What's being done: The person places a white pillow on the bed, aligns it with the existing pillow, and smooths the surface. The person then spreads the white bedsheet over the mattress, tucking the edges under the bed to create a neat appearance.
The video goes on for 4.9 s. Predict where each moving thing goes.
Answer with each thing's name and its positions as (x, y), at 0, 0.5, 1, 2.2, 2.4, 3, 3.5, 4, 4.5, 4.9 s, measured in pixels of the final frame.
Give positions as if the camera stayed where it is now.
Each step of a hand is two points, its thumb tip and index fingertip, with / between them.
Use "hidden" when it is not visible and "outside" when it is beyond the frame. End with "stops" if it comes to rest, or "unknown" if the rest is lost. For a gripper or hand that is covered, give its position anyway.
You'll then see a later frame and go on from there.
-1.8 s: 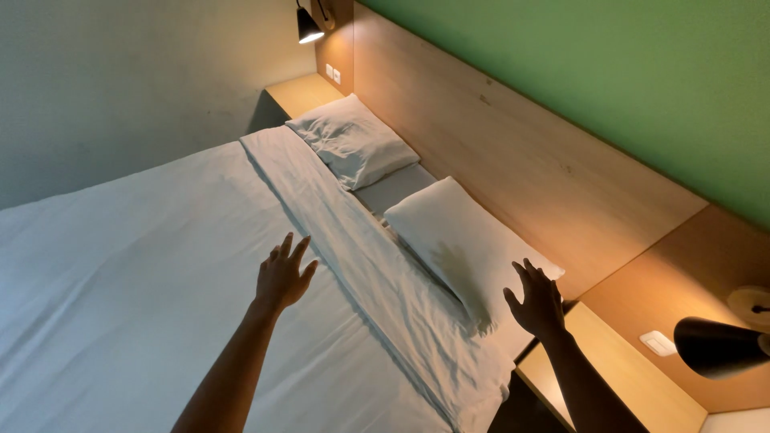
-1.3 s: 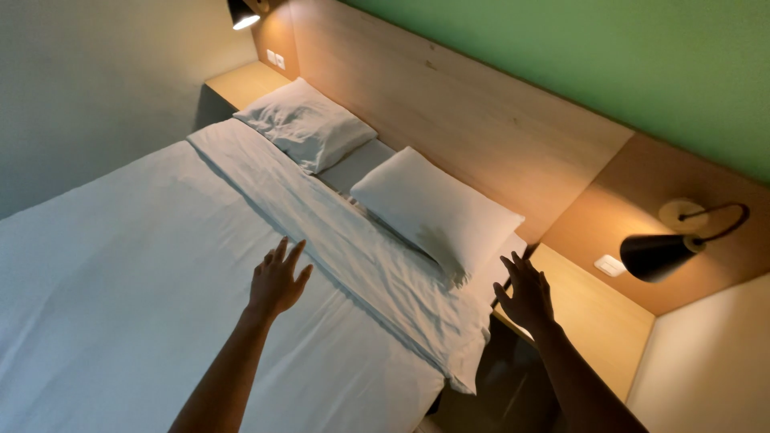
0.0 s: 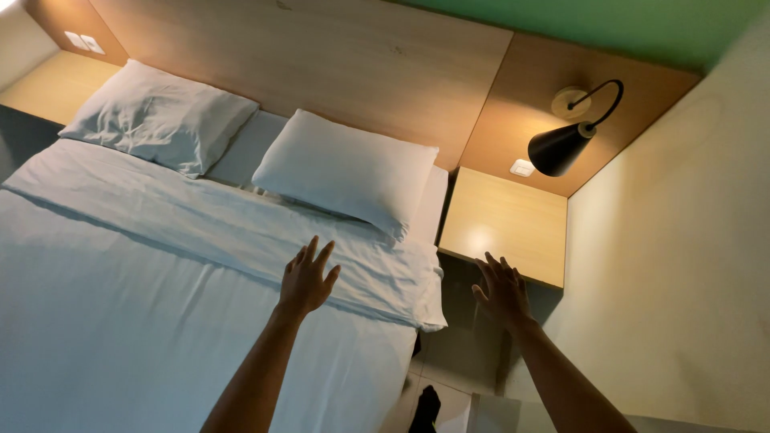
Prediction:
white bedsheet: (156, 343) (156, 343) (156, 343) (266, 352) (267, 351) (271, 346) (272, 343) (270, 338) (268, 342) (258, 348)
left hand: (337, 268)/(331, 241) (392, 265)/(385, 245) (435, 267)/(429, 250) (438, 257)/(435, 245) (436, 252)/(437, 250) (438, 264)/(434, 251) (442, 262)/(442, 257) (442, 258)/(441, 255) (434, 260)/(429, 246) (429, 266)/(426, 250)
right hand: (474, 287)/(479, 257) (475, 266)/(475, 242) (453, 262)/(453, 244) (445, 262)/(445, 251) (447, 263)/(447, 256) (453, 259)/(450, 251) (454, 265)/(449, 250) (454, 268)/(453, 263) (441, 264)/(435, 246) (431, 267)/(429, 250)

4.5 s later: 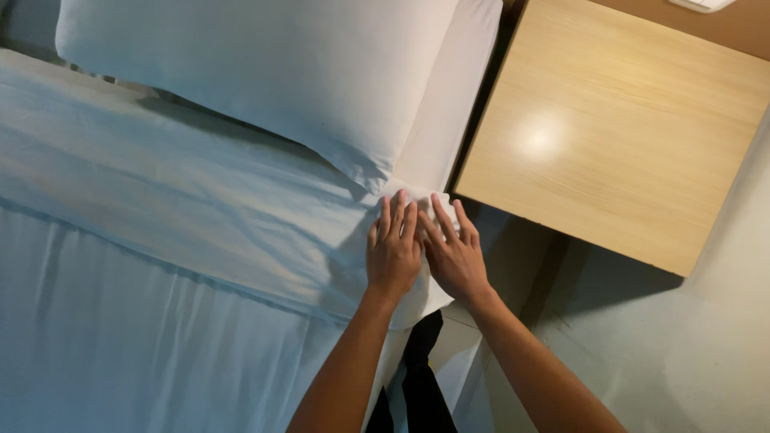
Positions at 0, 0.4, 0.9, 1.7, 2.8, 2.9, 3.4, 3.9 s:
white bedsheet: (156, 313) (143, 320) (86, 337) outside outside stops
left hand: (417, 235)/(412, 203) (406, 242)/(406, 210) (295, 252)/(281, 225) (318, 351)/(317, 314) outside outside outside outside
right hand: (430, 242)/(424, 209) (411, 240)/(413, 206) (385, 245)/(408, 208) (328, 338)/(325, 299) outside outside outside outside

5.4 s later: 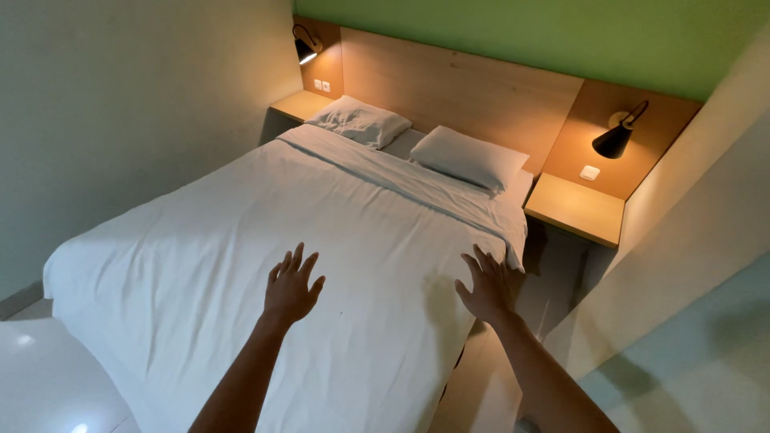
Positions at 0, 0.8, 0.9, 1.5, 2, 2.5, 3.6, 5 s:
left hand: (320, 280)/(313, 254) (254, 318)/(248, 286) (234, 329)/(228, 296) (36, 397)/(26, 358) outside outside (19, 240)/(19, 226) (112, 299)/(128, 290)
right hand: (458, 284)/(465, 255) (424, 329)/(435, 298) (409, 336)/(421, 303) (294, 351)/(306, 316) (215, 311)/(227, 279) (194, 261)/(204, 235) (171, 230)/(183, 211) (134, 314)/(154, 302)

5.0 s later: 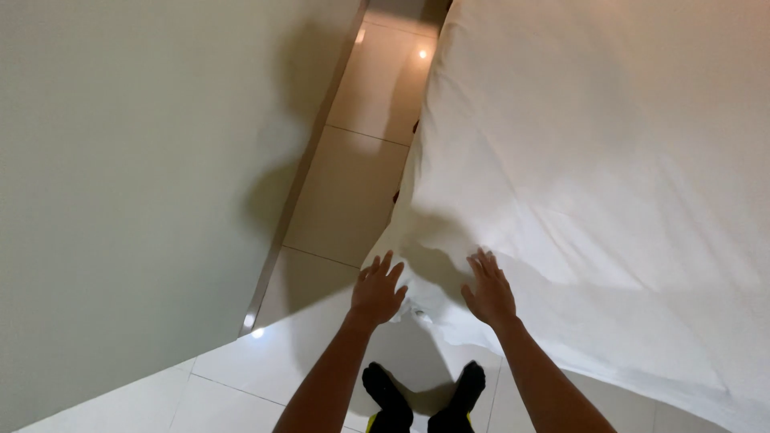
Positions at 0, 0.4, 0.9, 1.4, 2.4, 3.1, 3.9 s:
white bedsheet: (626, 132) (593, 154) (598, 168) (601, 175) (625, 118) (757, 65) (763, 72)
left hand: (402, 287)/(398, 263) (416, 279)/(423, 238) (429, 295)/(424, 233) (441, 286)/(435, 226) (460, 256)/(447, 196) (480, 277)/(507, 219) (504, 243)/(520, 236)
right hand: (464, 287)/(470, 257) (431, 294)/(455, 259) (436, 295)/(462, 260) (447, 288)/(471, 253) (466, 258)/(496, 221) (545, 241)/(579, 215) (567, 237)/(602, 211)

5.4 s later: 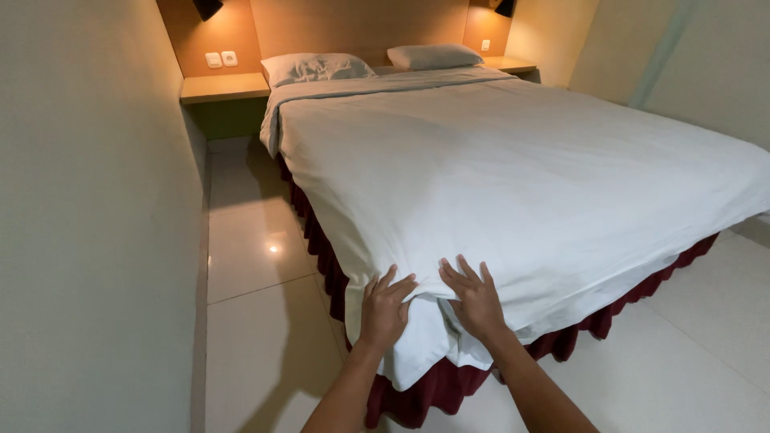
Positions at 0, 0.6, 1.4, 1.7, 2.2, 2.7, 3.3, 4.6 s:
left hand: (406, 302)/(417, 285) (418, 338)/(407, 287) (385, 312)/(403, 275) (387, 297)/(403, 275) (387, 306)/(398, 286) (389, 314)/(396, 293) (414, 337)/(407, 286) (449, 278)/(448, 245)
right hand: (449, 303)/(439, 270) (436, 322)/(441, 270) (406, 327)/(421, 269) (420, 306)/(420, 267) (426, 310)/(419, 281) (424, 315)/(418, 285) (421, 338)/(421, 273) (505, 326)/(497, 294)

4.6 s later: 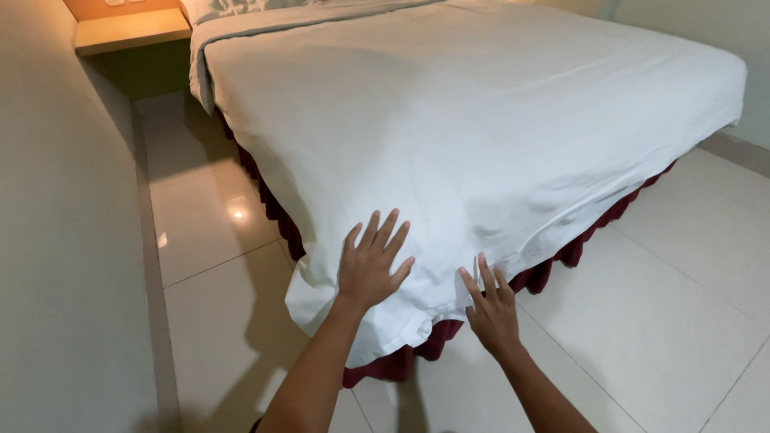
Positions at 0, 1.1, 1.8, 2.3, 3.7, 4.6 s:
white bedsheet: (439, 108) (446, 113) (448, 123) (461, 118) (448, 127) (419, 136)
left hand: (410, 260)/(406, 224) (411, 260)/(408, 221) (450, 330)/(459, 279) (437, 334)/(455, 300) (392, 350)/(407, 324) (351, 374)/(373, 338)
right hand: (473, 302)/(463, 271) (473, 318)/(465, 297) (475, 322)/(466, 299) (469, 321)/(462, 294) (462, 328)/(457, 294) (434, 351)/(408, 323)

